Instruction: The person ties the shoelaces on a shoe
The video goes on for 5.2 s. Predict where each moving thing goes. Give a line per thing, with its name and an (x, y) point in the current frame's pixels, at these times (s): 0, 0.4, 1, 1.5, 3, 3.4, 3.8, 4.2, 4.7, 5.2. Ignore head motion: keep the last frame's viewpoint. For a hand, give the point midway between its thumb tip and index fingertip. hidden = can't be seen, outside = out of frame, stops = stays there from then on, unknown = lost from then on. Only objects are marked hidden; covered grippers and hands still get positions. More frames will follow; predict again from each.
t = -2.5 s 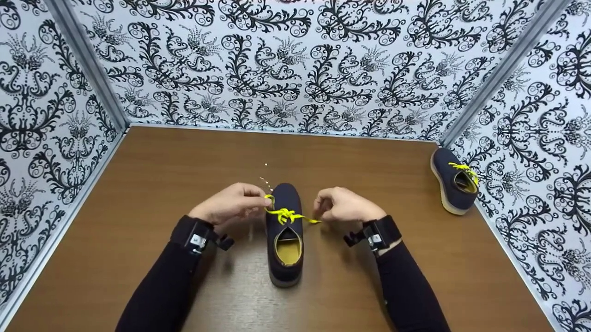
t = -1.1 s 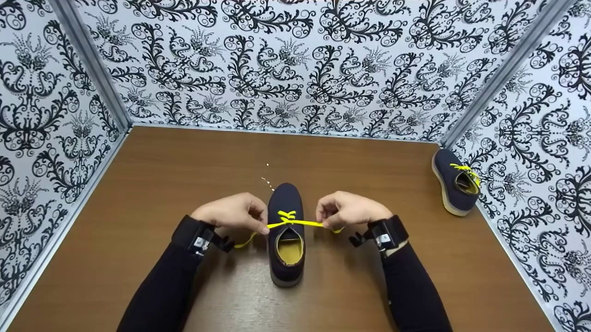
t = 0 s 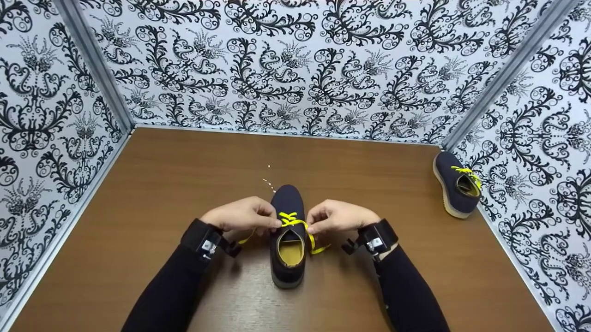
left hand: (278, 232) (277, 230) (270, 232) (269, 231) (275, 230) (275, 213) (283, 206) (282, 205) (273, 205) (275, 196)
right hand: (311, 237) (313, 226) (319, 225) (321, 225) (315, 218) (310, 211) (308, 204) (306, 200) stops

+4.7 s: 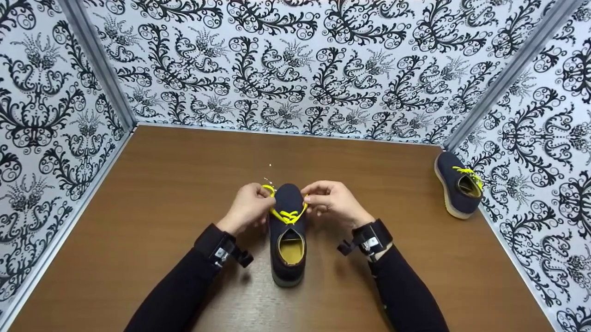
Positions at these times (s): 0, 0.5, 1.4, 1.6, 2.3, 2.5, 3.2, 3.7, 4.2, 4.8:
right hand: (305, 199) (303, 199) (311, 194) (311, 193) (312, 195) (314, 196) (285, 178) (302, 197) (295, 207) (289, 222)

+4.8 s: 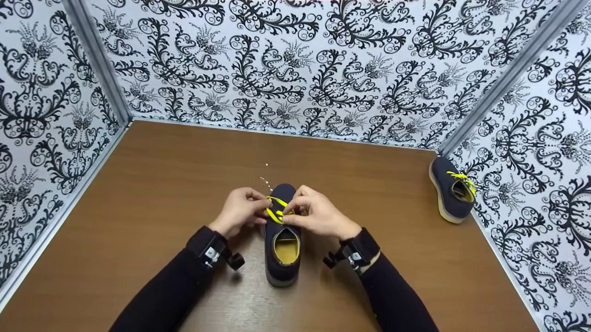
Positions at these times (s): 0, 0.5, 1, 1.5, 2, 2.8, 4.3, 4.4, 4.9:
left hand: (272, 205) (271, 205) (270, 205) (270, 205) (259, 203) (263, 217) (264, 237) stops

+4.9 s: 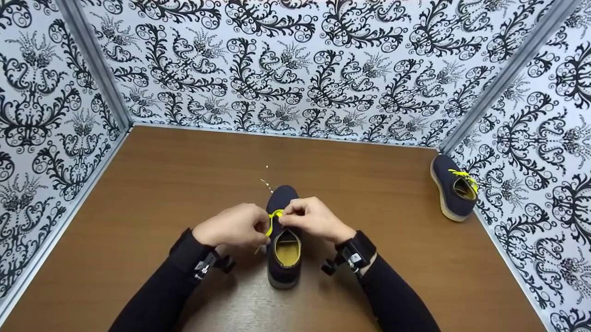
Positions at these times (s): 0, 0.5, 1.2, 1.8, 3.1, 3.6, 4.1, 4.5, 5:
left hand: (266, 243) (271, 241) (272, 233) (280, 241) (271, 238) (273, 245) (284, 245) (283, 234) (279, 216)

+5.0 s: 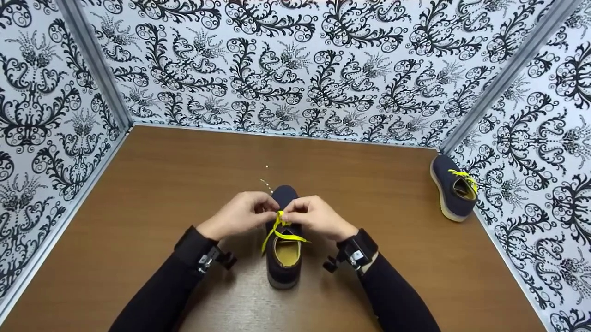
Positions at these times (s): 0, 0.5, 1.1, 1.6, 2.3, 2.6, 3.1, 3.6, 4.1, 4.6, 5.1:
left hand: (279, 216) (282, 217) (280, 222) (275, 224) (275, 234) stops
right hand: (282, 221) (283, 224) (289, 228) (285, 242) (290, 241) (292, 241) (296, 215) (289, 221) stops

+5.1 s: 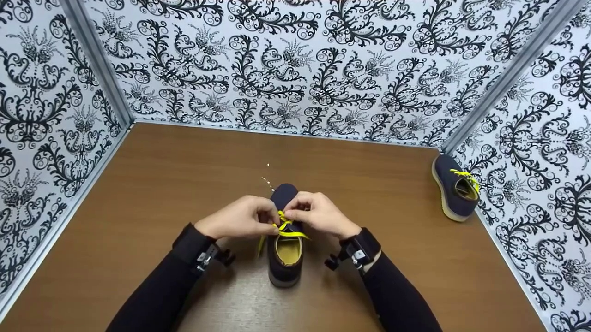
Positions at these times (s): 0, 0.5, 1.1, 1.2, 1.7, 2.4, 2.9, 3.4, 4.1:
right hand: (286, 216) (290, 219) (291, 220) (291, 225) (287, 241) (306, 228) stops

